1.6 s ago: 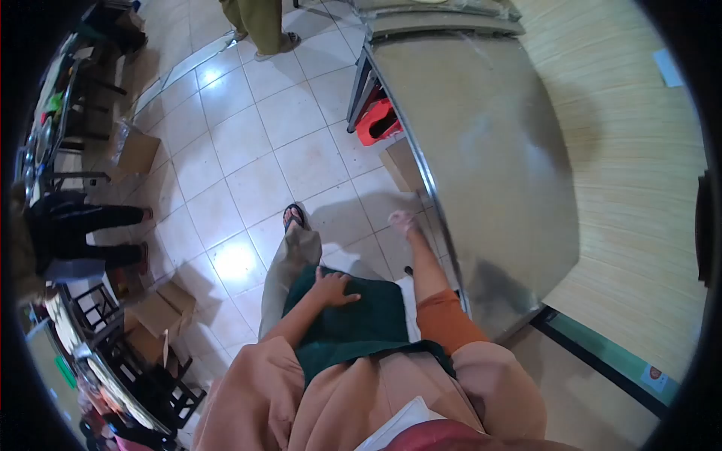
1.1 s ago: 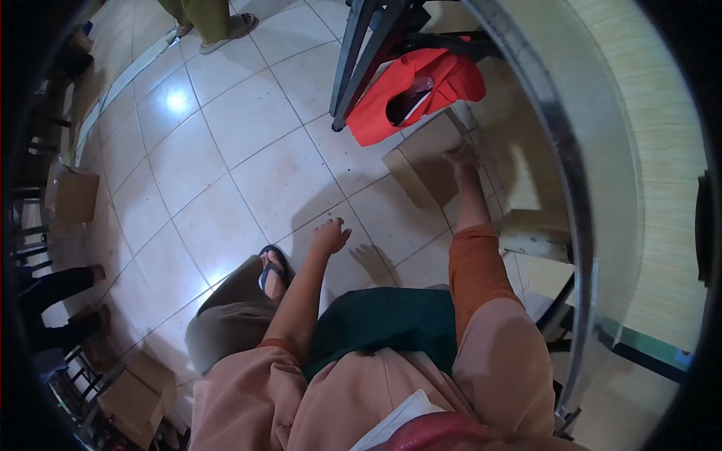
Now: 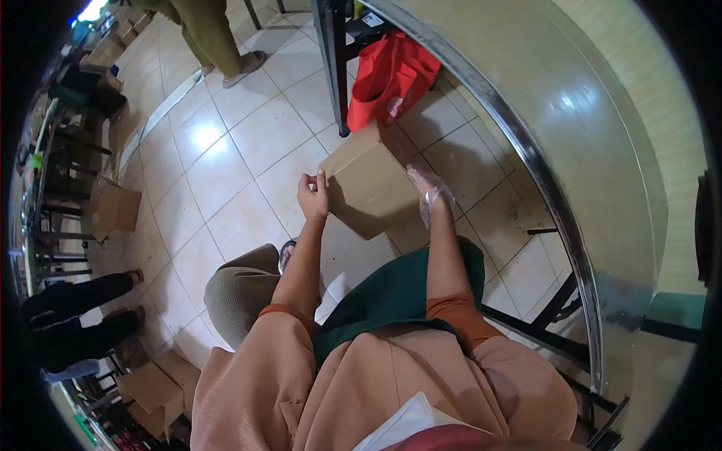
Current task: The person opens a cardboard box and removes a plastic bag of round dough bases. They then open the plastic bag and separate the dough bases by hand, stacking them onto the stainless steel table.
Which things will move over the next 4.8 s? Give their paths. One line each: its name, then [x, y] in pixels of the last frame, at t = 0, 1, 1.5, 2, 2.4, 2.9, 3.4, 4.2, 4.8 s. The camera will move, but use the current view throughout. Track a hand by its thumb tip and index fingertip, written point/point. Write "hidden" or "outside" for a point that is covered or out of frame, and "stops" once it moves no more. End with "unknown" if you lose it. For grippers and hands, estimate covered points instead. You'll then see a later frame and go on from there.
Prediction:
brown cardboard box: [370, 180] [364, 190] [366, 194] [368, 192] [357, 200] [336, 227] [327, 216] [364, 193] [364, 192]
strip of clear packing tape: hidden [361, 177] [361, 177] [364, 198] [360, 186] [287, 262] [266, 232] hidden hidden
left hand: [320, 171]/[317, 186] [353, 221]/[326, 202] [365, 220]/[348, 211] [376, 223]/[365, 217] [364, 185]/[364, 183] [266, 266]/[258, 263] [205, 225]/[189, 225] [338, 217]/[338, 220] [340, 184]/[338, 160]
right hand: [410, 165]/[412, 171] [381, 216]/[415, 185] [383, 217]/[415, 185] [382, 214]/[414, 184] [373, 201]/[387, 170] [360, 221]/[377, 209] [352, 210]/[372, 192] [393, 171]/[400, 170] [380, 216]/[383, 204]

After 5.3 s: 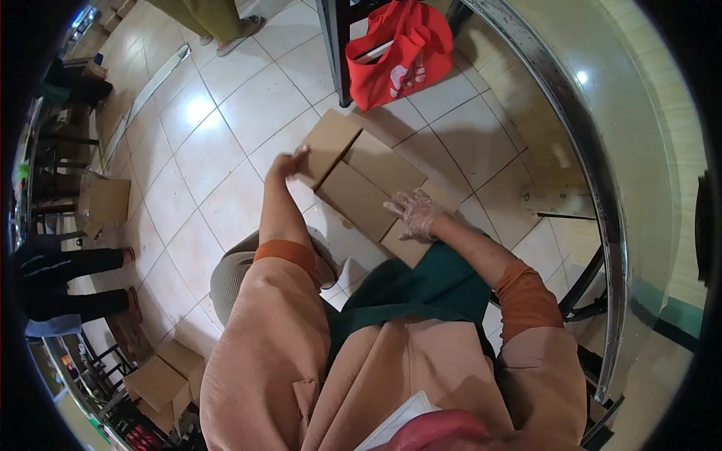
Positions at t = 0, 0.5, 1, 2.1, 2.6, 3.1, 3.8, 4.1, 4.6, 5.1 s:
brown cardboard box: [370, 186] [377, 190] [375, 200] [366, 196] [362, 193] [360, 200] [360, 200] [360, 200] [347, 184] [345, 176]
stack of plastic-wrapped dough bases: hidden hidden hidden [362, 189] [367, 184] [345, 178] outside outside [564, 9] [564, 9]
stack of plastic-wrapped dough bases: hidden hidden hidden hidden hidden hidden [373, 311] [373, 311] [355, 187] [355, 186]
left hand: [311, 150]/[297, 169] [371, 174]/[370, 159] [358, 217]/[363, 191] [335, 235]/[335, 222] [332, 227]/[327, 221] [310, 192]/[339, 187] outside outside [364, 263]/[369, 234] [338, 240]/[345, 231]
right hand: [400, 237]/[388, 204] [378, 202]/[380, 192] [399, 187]/[399, 158] [384, 177]/[394, 170] [382, 163]/[380, 172] [349, 196]/[346, 166] unknown

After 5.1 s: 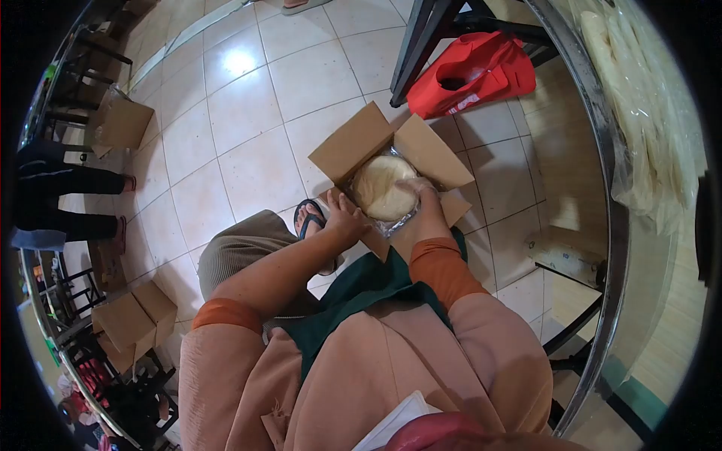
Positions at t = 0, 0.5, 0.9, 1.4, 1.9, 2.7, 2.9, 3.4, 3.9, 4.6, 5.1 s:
brown cardboard box: [388, 178] [384, 150] hidden hidden hidden hidden hidden hidden hidden hidden hidden
stack of plastic-wrapped dough bases: [386, 187] [384, 159] [401, 80] hidden hidden hidden hidden hidden hidden hidden hidden
left hand: [359, 235]/[367, 227] [374, 200]/[372, 197] [347, 172]/[353, 143] unknown
right hand: [395, 178]/[397, 181] [390, 158]/[407, 145] [407, 105]/[438, 85] unknown

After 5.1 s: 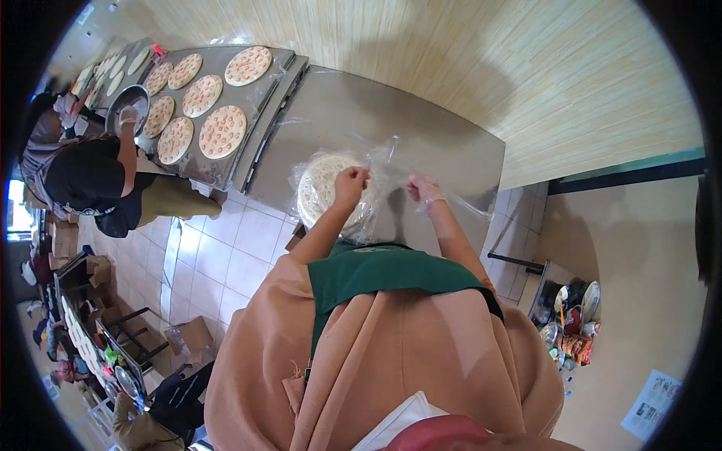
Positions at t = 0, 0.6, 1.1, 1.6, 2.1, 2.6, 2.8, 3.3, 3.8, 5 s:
round dough base: [334, 192] [341, 194] [351, 207] [426, 182] [443, 153] stops
round dough base: hidden hidden hidden [341, 191] [341, 191] [341, 190] [348, 190] [352, 192] [387, 143] [346, 198]
left hand: [367, 166]/[368, 173] [340, 174]/[329, 168] [306, 183]/[315, 188] [302, 179]/[302, 184] [316, 187]/[311, 189] [317, 189]/[313, 191] [318, 192]/[316, 194] [323, 193]/[320, 194] [317, 190]/[315, 190] [316, 182]/[314, 181]
right hand: [408, 178]/[406, 179] [362, 191]/[368, 167] [365, 199]/[362, 186] [446, 180]/[448, 178] [374, 159]/[376, 154] [338, 166]/[347, 159] [357, 144]/[361, 144] [362, 173]/[372, 168] [403, 131]/[414, 132] [377, 184]/[381, 185]

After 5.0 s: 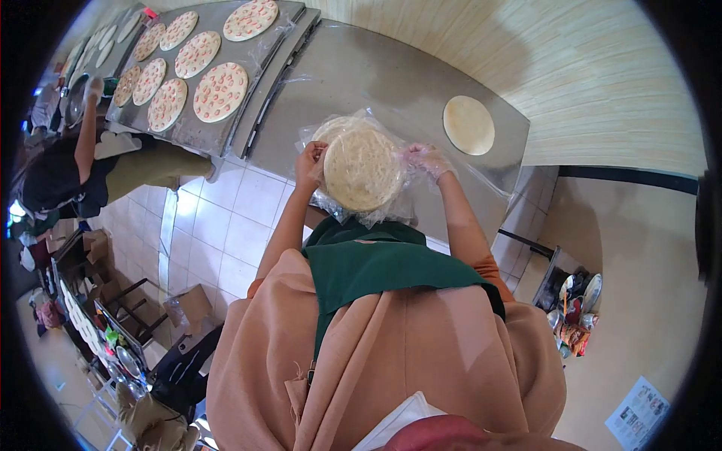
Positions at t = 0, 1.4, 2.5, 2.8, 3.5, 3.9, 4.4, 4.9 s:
round dough base: [363, 168] [352, 164] [357, 163] [352, 164] [355, 167] [361, 171] [375, 170] [378, 169]
left hand: [328, 148]/[326, 147] [358, 163]/[355, 136] [368, 163]/[365, 140] [407, 171]/[401, 168] [321, 141]/[312, 137] [320, 130]/[316, 135] [325, 175]/[315, 173] [349, 173]/[334, 145]
right hand: [400, 155]/[402, 156] [391, 152]/[414, 144] [430, 174]/[429, 182] [432, 177]/[429, 181] [379, 158]/[383, 149] [388, 167]/[392, 158] [396, 167]/[400, 162] [399, 167]/[404, 160]

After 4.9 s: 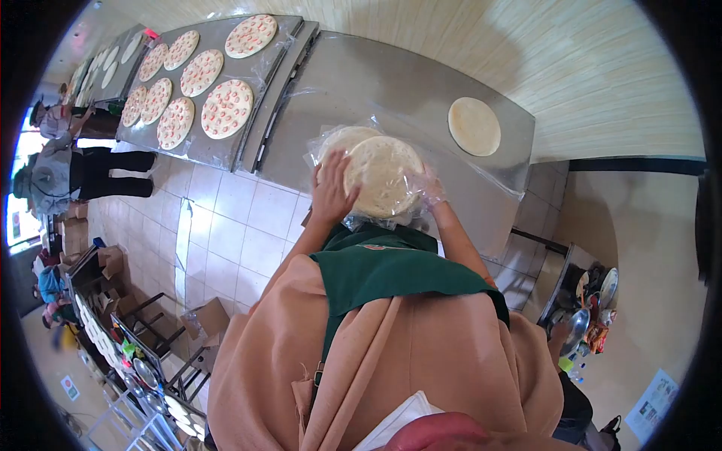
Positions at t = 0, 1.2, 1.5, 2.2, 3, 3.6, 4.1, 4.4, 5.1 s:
round dough base: [384, 176] [472, 116] stops
round dough base: hidden [359, 165] [357, 165] [412, 79] [376, 182] [352, 173] stops
left hand: [355, 181]/[340, 155] [359, 180]/[344, 153] [350, 175]/[331, 154] [352, 171]/[340, 151] [355, 206]/[359, 203] [358, 161]/[356, 138] [371, 171]/[360, 146] [375, 173]/[365, 149] [399, 177]/[396, 176]
right hand: [405, 173]/[410, 166] [352, 141]/[353, 133] [351, 151]/[349, 141] [442, 60]/[448, 58] [388, 155]/[390, 134] [382, 149]/[385, 145] [371, 184]/[385, 186] [428, 178]/[428, 183] [436, 166]/[438, 161]

